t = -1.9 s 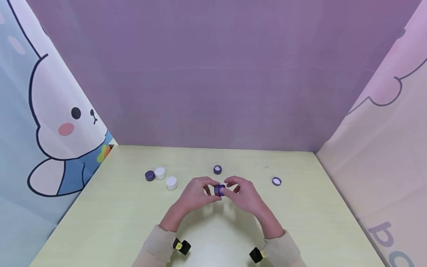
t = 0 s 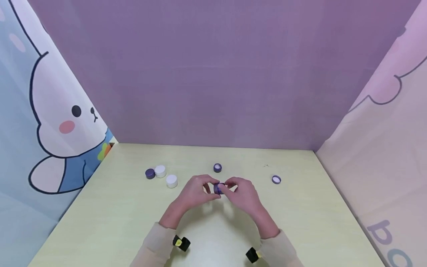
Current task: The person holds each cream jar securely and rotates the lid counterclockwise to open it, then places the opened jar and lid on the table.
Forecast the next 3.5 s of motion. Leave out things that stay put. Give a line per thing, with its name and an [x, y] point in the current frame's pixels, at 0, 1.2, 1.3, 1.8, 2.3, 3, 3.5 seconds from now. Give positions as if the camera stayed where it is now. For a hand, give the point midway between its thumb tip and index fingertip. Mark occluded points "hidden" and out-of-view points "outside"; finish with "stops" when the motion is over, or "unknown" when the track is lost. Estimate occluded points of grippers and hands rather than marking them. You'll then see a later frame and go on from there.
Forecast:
purple jar lid with white lining: [222, 188] [223, 188] [224, 188] [228, 187] [235, 185] [251, 188] [264, 190]
right hand: [220, 186] [221, 190] [221, 191] [225, 187] [233, 187] [249, 188] [262, 192]

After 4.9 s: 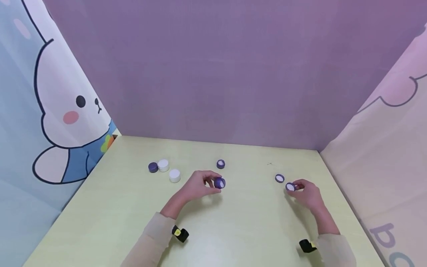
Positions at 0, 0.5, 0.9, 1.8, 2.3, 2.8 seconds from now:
right hand: [289, 189] [290, 187] [289, 187] [289, 186] [289, 185] [286, 172]

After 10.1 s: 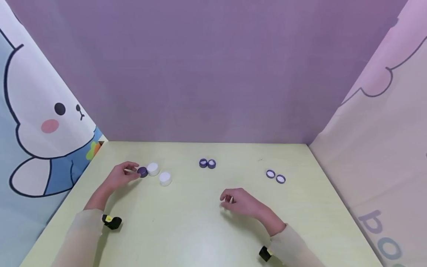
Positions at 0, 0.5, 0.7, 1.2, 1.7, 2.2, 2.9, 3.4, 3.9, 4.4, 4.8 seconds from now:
small purple cream jar with lid on: [143, 172] [143, 171] [143, 172] [138, 173] [141, 165] [156, 164] [180, 172] [186, 175] [196, 181] [201, 184] [207, 189]
left hand: [138, 170] [141, 172] [142, 172] [137, 172] [142, 166] [157, 166] [180, 174] [184, 178] [195, 183] [201, 186] [206, 191]
right hand: [220, 204] [219, 205] [219, 206] [223, 199] [235, 199] [227, 203] [224, 196] [221, 195] [219, 195] [218, 193] [217, 191]

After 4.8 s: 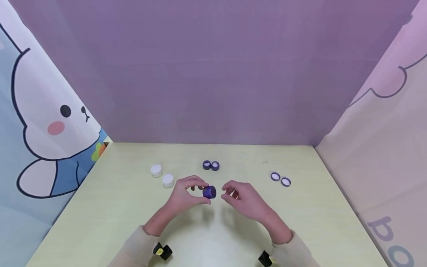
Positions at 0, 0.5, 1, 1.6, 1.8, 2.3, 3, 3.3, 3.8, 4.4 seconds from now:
left hand: [209, 194] [212, 199] [214, 201] [215, 200] [215, 199] [212, 198] stops
right hand: [220, 194] [219, 199] [215, 202] [214, 199] [214, 199] [211, 198] [209, 201] [209, 200] [210, 195] [208, 196]

